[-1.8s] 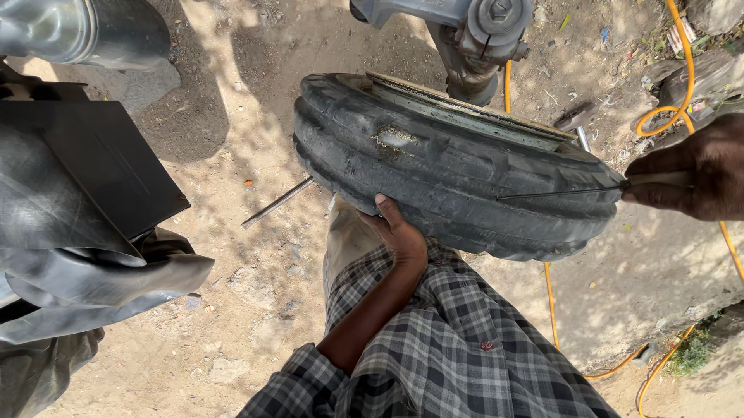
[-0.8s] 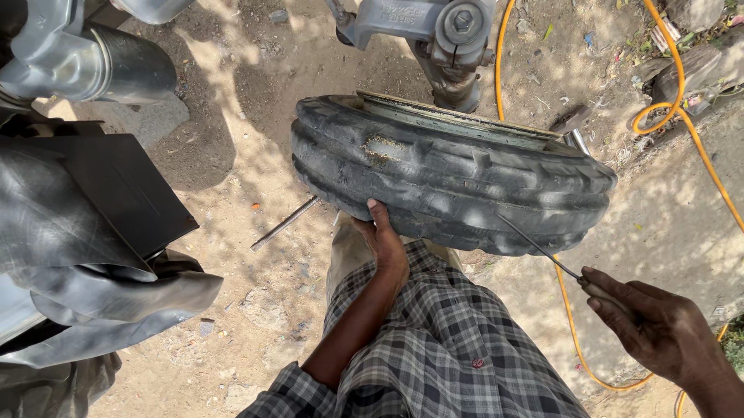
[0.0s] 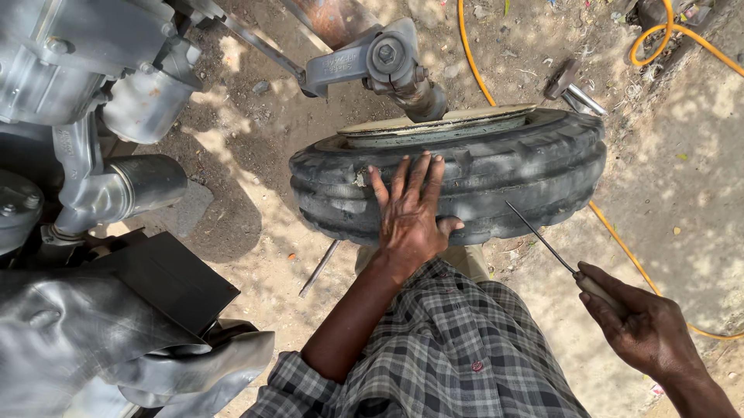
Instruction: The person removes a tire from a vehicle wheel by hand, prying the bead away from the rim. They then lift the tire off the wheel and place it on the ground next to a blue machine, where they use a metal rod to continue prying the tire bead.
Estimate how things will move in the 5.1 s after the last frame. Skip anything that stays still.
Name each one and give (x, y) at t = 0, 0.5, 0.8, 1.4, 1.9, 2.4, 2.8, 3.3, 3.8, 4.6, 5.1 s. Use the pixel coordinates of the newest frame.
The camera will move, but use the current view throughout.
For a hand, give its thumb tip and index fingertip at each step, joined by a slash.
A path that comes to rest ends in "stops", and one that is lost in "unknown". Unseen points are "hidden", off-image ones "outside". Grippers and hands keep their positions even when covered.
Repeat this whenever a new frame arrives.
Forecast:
worn black tire on cream rim: (449, 176) (435, 173) (433, 179) (442, 181) (458, 185) (440, 181) (436, 184) (444, 186) (438, 195) (425, 199) (428, 194)
long screwdriver with beige handle: (568, 267) (554, 265) (550, 268) (569, 281) (574, 280) (545, 250) (543, 240) (559, 248) (498, 268) (515, 263) (513, 261)
left hand: (466, 223)/(438, 162) (477, 218)/(445, 155) (471, 228)/(440, 164) (369, 243)/(336, 181) (367, 246)/(319, 177) (438, 242)/(399, 158) (439, 240)/(402, 161) (408, 236)/(372, 179) (365, 217)/(343, 184) (320, 214)/(311, 197) (341, 202)/(321, 178)
right hand: (592, 304)/(590, 272) (565, 305)/(569, 273) (570, 302)/(575, 273) (579, 319)/(589, 291) (586, 319)/(595, 286) (574, 282)/(563, 251) (586, 275)/(578, 248) (582, 279)/(581, 255) (527, 303)/(518, 270) (538, 292)/(535, 264) (538, 294)/(539, 260)

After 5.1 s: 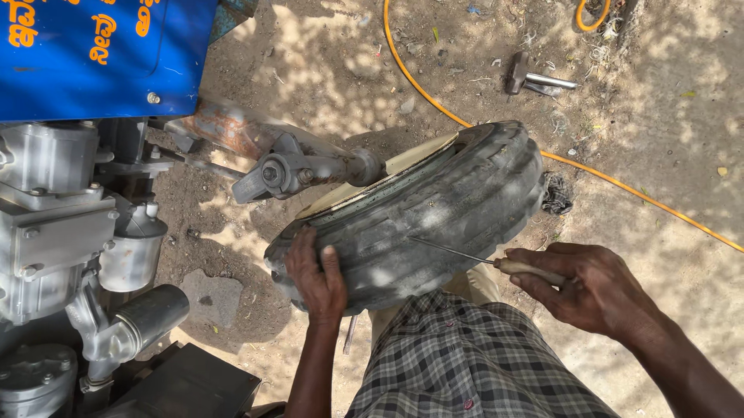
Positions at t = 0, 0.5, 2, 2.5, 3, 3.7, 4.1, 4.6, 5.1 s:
long screwdriver with beige handle: (488, 261) (521, 269) (479, 287) (478, 288) (501, 242) (515, 260) (519, 249) (508, 263) (546, 264)
left hand: (329, 247)/(313, 231) (326, 239)/(316, 225) (396, 242)/(369, 210) (391, 234)/(363, 208) (368, 228)/(359, 209) (367, 221)/(363, 207) stops
right hand: (518, 287)/(512, 254) (549, 299)/(545, 268) (496, 325)/(498, 297) (494, 315)/(494, 289) (533, 257)/(521, 236) (544, 290)/(537, 264) (554, 270)/(545, 248) (528, 294)/(525, 266) (555, 307)/(555, 280)

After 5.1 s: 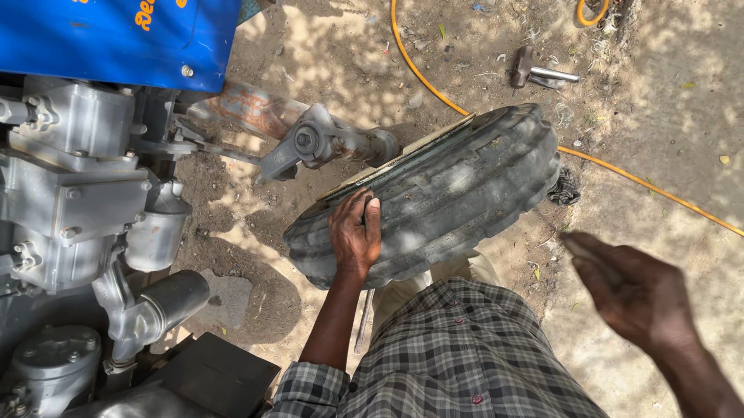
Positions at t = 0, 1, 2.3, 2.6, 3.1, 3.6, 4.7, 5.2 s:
worn black tire on cream rim: (425, 197) (434, 196) (435, 191) (425, 190) (413, 182) (419, 180) (417, 181) (405, 190)
long screwdriver with beige handle: (556, 233) (479, 246) (518, 235) (515, 226) (491, 242) (482, 245) (530, 183) (527, 157)
left hand: (377, 202)/(371, 194) (365, 207)/(359, 199) (423, 187)/(405, 168) (421, 187)/(403, 168) (422, 180)/(405, 164) (419, 180)/(402, 163) (404, 182)/(395, 170) (396, 180)/(388, 170)
right hand: (568, 275)/(566, 249) (494, 278)/(495, 255) (541, 271)/(528, 237) (537, 257)/(524, 228) (503, 274)/(502, 241) (500, 268)/(500, 254) (552, 181)/(548, 178) (554, 138)/(551, 135)

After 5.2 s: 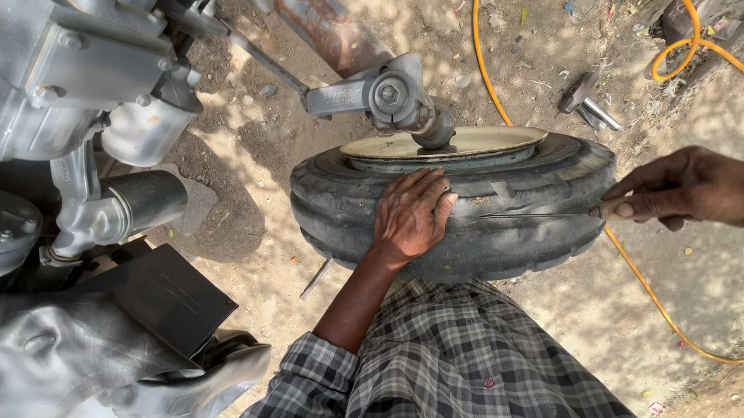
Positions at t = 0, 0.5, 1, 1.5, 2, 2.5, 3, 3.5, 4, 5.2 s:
worn black tire on cream rim: (453, 207) (461, 203) (483, 205) (502, 194) (510, 177) (505, 169) (490, 187) (498, 183) (496, 183) (494, 188)
long screwdriver with beige handle: (578, 215) (552, 271) (579, 280) (570, 272) (567, 267) (600, 236) (617, 190) (563, 252) (562, 251) (565, 259)
left hand: (450, 194)/(441, 177) (454, 194)/(445, 178) (427, 195)/(420, 179) (471, 213)/(446, 172) (490, 212)/(452, 156) (486, 218)/(450, 156) (486, 219)/(453, 152) (486, 210)/(448, 152) (480, 204)/(446, 153) (468, 190)/(446, 158)
right hand: (618, 210)/(609, 203) (589, 303)/(581, 280) (597, 317)/(598, 290) (582, 310)/(587, 282) (585, 302)/(586, 278) (640, 256)/(630, 246) (660, 189)/(656, 182) (578, 287)/(584, 264) (576, 286)/(583, 260) (569, 295)/(573, 272)

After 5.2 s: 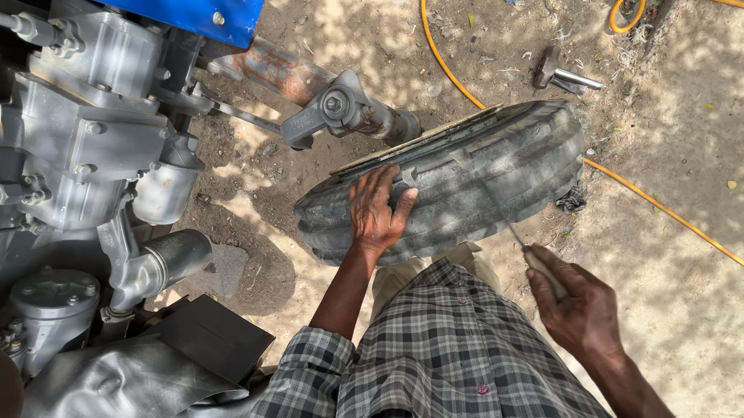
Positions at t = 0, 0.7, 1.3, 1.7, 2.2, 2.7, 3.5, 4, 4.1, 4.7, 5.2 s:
worn black tire on cream rim: (442, 185) (471, 176) (472, 186) (469, 184) (466, 178) (484, 171) (484, 172) (472, 166) (476, 168) (471, 179) (462, 180)
long screwdriver with beige handle: (520, 240) (530, 248) (603, 251) (605, 250) (539, 223) (638, 215) (677, 189) (555, 203) (600, 195) (600, 230) (560, 222)
left hand: (414, 192)/(393, 166) (399, 197)/(385, 171) (368, 215)/(358, 190) (343, 202)/(320, 188) (424, 184)/(405, 172) (388, 184)/(380, 173) (371, 189)/(354, 181) (411, 183)/(391, 178) (407, 185)/(389, 179) (358, 196)/(345, 189) (386, 193)/(371, 187)
right hand: (530, 276)/(529, 252) (556, 281)/(551, 247) (650, 284)/(641, 257) (638, 279)/(634, 249) (570, 246)/(559, 224) (672, 242)/(664, 216) (701, 224)/(698, 205) (588, 223)/(580, 201) (639, 212)/(632, 194) (636, 257)/(632, 229) (589, 244)/(588, 220)

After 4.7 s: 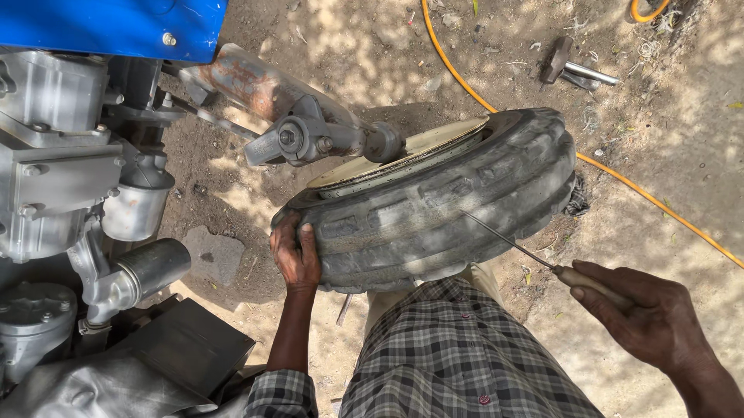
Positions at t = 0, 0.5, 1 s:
worn black tire on cream rim: (427, 202) (414, 206) (415, 212)
long screwdriver with beige handle: (546, 265) (504, 258) (527, 270)
left hand: (307, 223)/(297, 213) (333, 222)/(321, 213) (286, 232)/(280, 222)
right hand: (580, 296)/(578, 265) (531, 282)/(531, 257) (563, 300)/(562, 272)

